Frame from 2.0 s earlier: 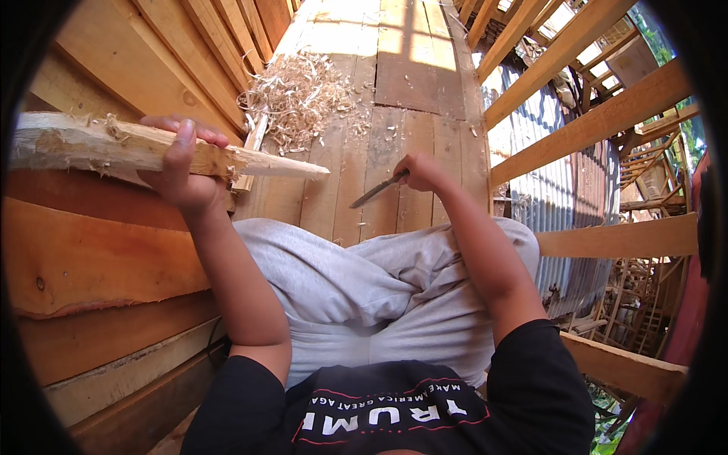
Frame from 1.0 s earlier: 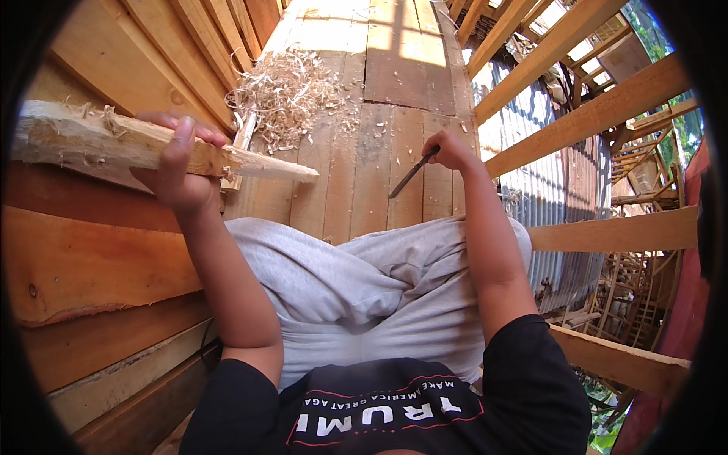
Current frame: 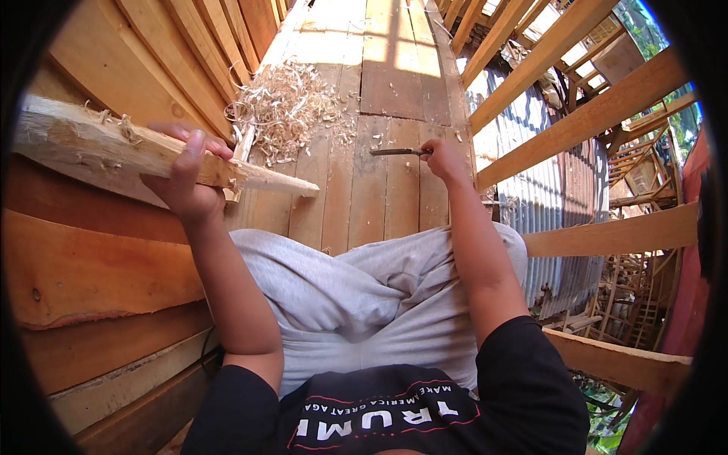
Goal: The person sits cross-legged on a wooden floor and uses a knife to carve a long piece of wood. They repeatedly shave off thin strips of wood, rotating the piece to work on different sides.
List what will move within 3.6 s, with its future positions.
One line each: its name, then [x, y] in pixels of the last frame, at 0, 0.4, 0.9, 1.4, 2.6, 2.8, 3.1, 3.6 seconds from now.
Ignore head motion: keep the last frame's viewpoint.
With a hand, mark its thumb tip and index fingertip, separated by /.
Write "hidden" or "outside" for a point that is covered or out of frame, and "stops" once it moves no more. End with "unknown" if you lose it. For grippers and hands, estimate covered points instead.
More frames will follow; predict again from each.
carving knife: [405, 151] [410, 138] [413, 154] [405, 155] [430, 158] [417, 139] [420, 127] [367, 102]
right hand: [424, 162]/[423, 153] [425, 151]/[426, 147] [407, 167]/[410, 167] [391, 169]/[389, 167] [417, 156]/[420, 152] [406, 148]/[412, 136] [414, 139]/[417, 130] [384, 122]/[383, 113]

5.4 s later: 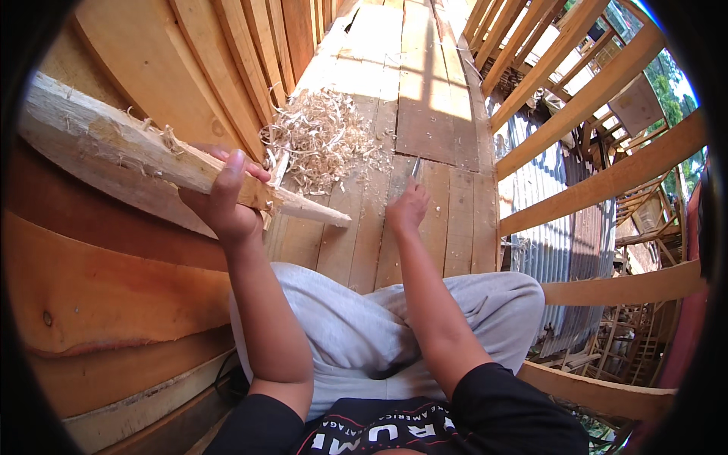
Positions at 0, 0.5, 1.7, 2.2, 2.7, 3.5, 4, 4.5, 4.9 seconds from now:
carving knife: [412, 182] [397, 180] stops
right hand: [390, 201]/[411, 181] [366, 177]/[367, 168] [379, 163]/[376, 151] [397, 124]/[398, 123] [384, 164]/[384, 144] [367, 138]/[366, 140] [376, 128]/[381, 118] [376, 138]/[371, 135] [353, 99]/[351, 94]

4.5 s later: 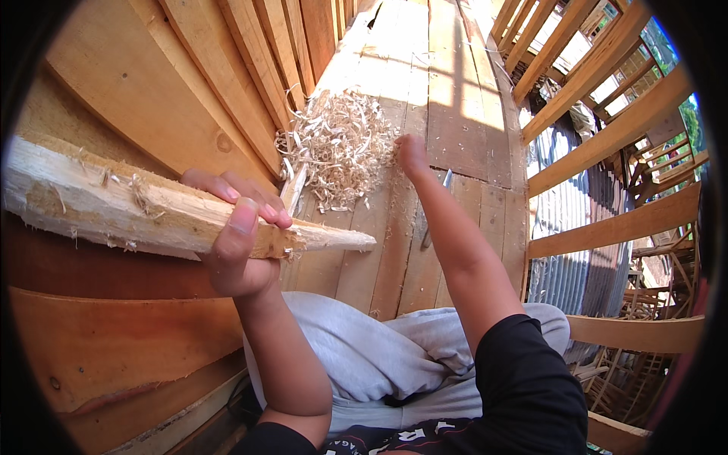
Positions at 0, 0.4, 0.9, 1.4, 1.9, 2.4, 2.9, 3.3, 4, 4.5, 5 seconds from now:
long tapered piece of wood: [180, 216] [174, 222] [176, 216] [189, 220] [187, 208] [184, 207] [188, 203] [182, 204] [182, 202] [181, 198] [180, 193]
left hand: [244, 209]/[224, 192] [237, 210]/[226, 193] [245, 209]/[228, 189] [237, 211]/[227, 191] [244, 200]/[230, 185] [244, 199]/[228, 185] [246, 197]/[230, 183] [241, 196]/[233, 182] [245, 196]/[231, 186] stops
right hand: [402, 146]/[397, 142] [379, 105]/[377, 98] [406, 150]/[405, 121] [407, 158]/[400, 145] [406, 187]/[403, 181] [400, 212]/[391, 203] [394, 211]/[393, 209] [381, 146]/[377, 138] [374, 212]/[379, 205] [373, 197]/[379, 194] [407, 156]/[411, 151]

